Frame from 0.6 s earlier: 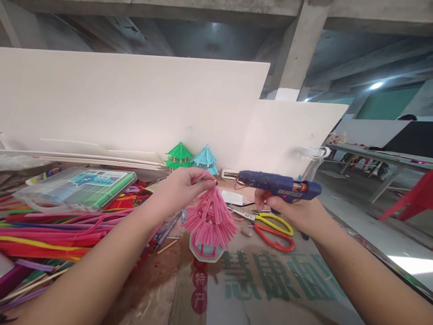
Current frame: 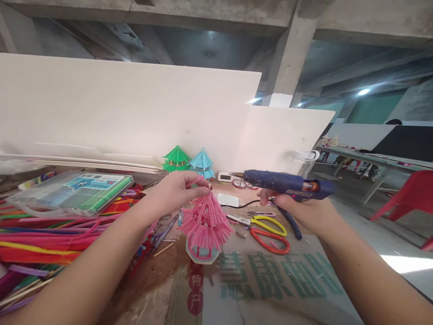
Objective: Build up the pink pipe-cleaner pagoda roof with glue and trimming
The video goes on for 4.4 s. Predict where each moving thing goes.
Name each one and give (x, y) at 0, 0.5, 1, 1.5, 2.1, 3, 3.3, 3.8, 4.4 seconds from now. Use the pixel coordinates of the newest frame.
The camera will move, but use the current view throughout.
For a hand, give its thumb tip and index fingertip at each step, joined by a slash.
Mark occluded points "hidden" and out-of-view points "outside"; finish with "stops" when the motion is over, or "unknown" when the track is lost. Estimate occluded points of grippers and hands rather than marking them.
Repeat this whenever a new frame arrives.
blue hot glue gun: (287, 185) (259, 199) (257, 199) (258, 200) (257, 203) (258, 203) (258, 202) (259, 199) (257, 202)
right hand: (265, 197)/(264, 200) (247, 208)/(247, 200) (244, 208)/(244, 196) (244, 211)/(243, 198) (244, 214)/(244, 204) (243, 214)/(246, 204) (243, 212)/(248, 202) (244, 210)/(250, 205) (244, 214)/(240, 199)

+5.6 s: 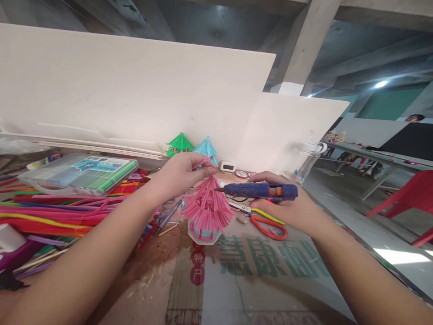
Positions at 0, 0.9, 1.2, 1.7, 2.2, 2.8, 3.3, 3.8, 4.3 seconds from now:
blue hot glue gun: (259, 191) (255, 196) stops
right hand: (247, 201)/(246, 185) (243, 206)/(244, 192) (242, 210)/(243, 197) (243, 212)/(245, 204) (244, 213)/(244, 206) (244, 213)/(247, 204) (242, 214)/(244, 197) (241, 215)/(244, 197) (241, 211)/(244, 194)

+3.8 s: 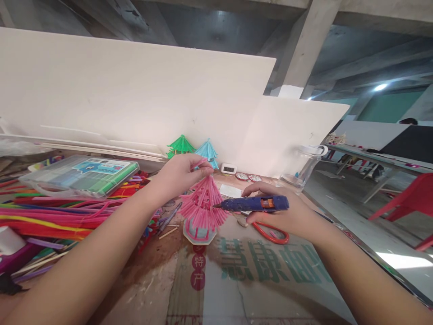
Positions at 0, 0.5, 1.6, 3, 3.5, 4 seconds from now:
blue hot glue gun: (254, 204) (255, 201) (259, 194) (257, 196) (256, 202) (258, 204)
right hand: (242, 218)/(245, 200) (243, 214)/(245, 197) (245, 203)/(247, 190) (244, 205)/(243, 187) (245, 213)/(244, 195) (249, 219)/(243, 199)

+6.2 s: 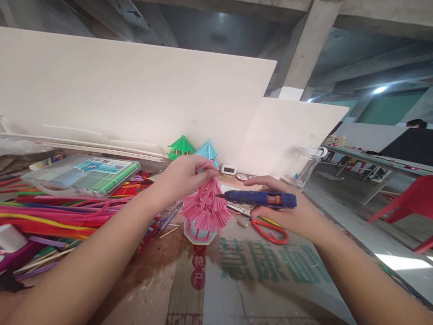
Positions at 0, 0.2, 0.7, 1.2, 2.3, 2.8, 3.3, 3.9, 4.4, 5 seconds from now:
blue hot glue gun: (259, 199) (260, 197) (259, 202) (257, 208) (263, 179) (241, 183) (247, 186) stops
long pink pipe cleaner: (205, 164) (205, 165) (205, 165) (204, 164) (196, 156) (160, 192) (222, 201) (272, 246) (309, 252) (257, 260)
left hand: (217, 170)/(214, 177) (217, 171)/(214, 177) (218, 170)/(214, 177) (218, 170)/(212, 177) (210, 159)/(204, 171) (181, 123)/(186, 135) (204, 131)/(207, 144) (213, 168)/(212, 169) (210, 174)/(209, 177) (215, 176)/(215, 179)
right hand: (248, 210)/(244, 187) (248, 208)/(245, 185) (248, 214)/(243, 191) (246, 222)/(243, 199) (257, 184)/(258, 187) (241, 185)/(244, 186) (284, 152)/(281, 153) (232, 189)/(228, 201) (251, 185)/(258, 197) (223, 195)/(229, 202)

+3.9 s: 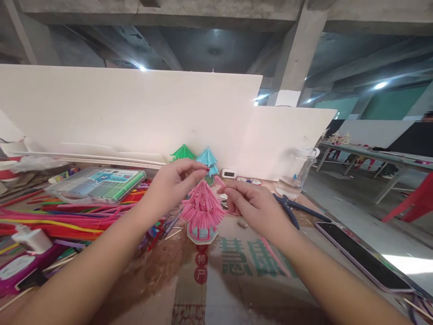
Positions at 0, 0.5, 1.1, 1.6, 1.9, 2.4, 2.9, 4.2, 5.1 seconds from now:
long pink pipe cleaner: (260, 238) (282, 237) (250, 252) (246, 255) (245, 255) (245, 257) (242, 257) (236, 261) (237, 261)
left hand: (208, 174)/(209, 175) (208, 179)/(207, 182) (212, 180)/(213, 183) stops
right hand: (225, 191)/(223, 202) (237, 187)/(245, 196) (219, 197)/(225, 203) (220, 198)/(226, 204) (219, 199)/(225, 206) (218, 199)/(224, 205) (222, 214)/(237, 227) (224, 210)/(236, 226) (225, 217)/(217, 203)

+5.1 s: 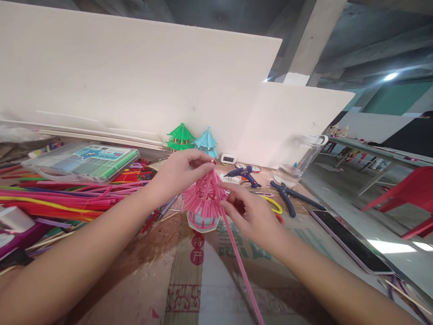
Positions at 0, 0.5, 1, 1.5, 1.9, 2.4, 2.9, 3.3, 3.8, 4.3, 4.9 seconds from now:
long pink pipe cleaner: (235, 246) (221, 250) (219, 250) (236, 246) (243, 246) (218, 185) (219, 185) (242, 219) (226, 235) (241, 234) (241, 234)
left hand: (215, 164)/(214, 167) (215, 164)/(216, 166) (219, 170)/(217, 168) (214, 167)/(209, 168) (213, 166)/(208, 168) (212, 166)/(208, 167) (213, 166)/(208, 167) (209, 163)/(208, 165) (205, 155)/(204, 158) (209, 163)/(206, 165) (208, 162)/(206, 165)
right hand: (224, 202)/(216, 187) (240, 185)/(243, 191) (239, 186)/(248, 192) (231, 194)/(235, 193) (225, 206)/(223, 190) (229, 197)/(224, 193) (229, 197)/(222, 194) (236, 193)/(236, 197) (233, 198)/(239, 208) (242, 190)/(256, 198) (243, 189)/(244, 191)

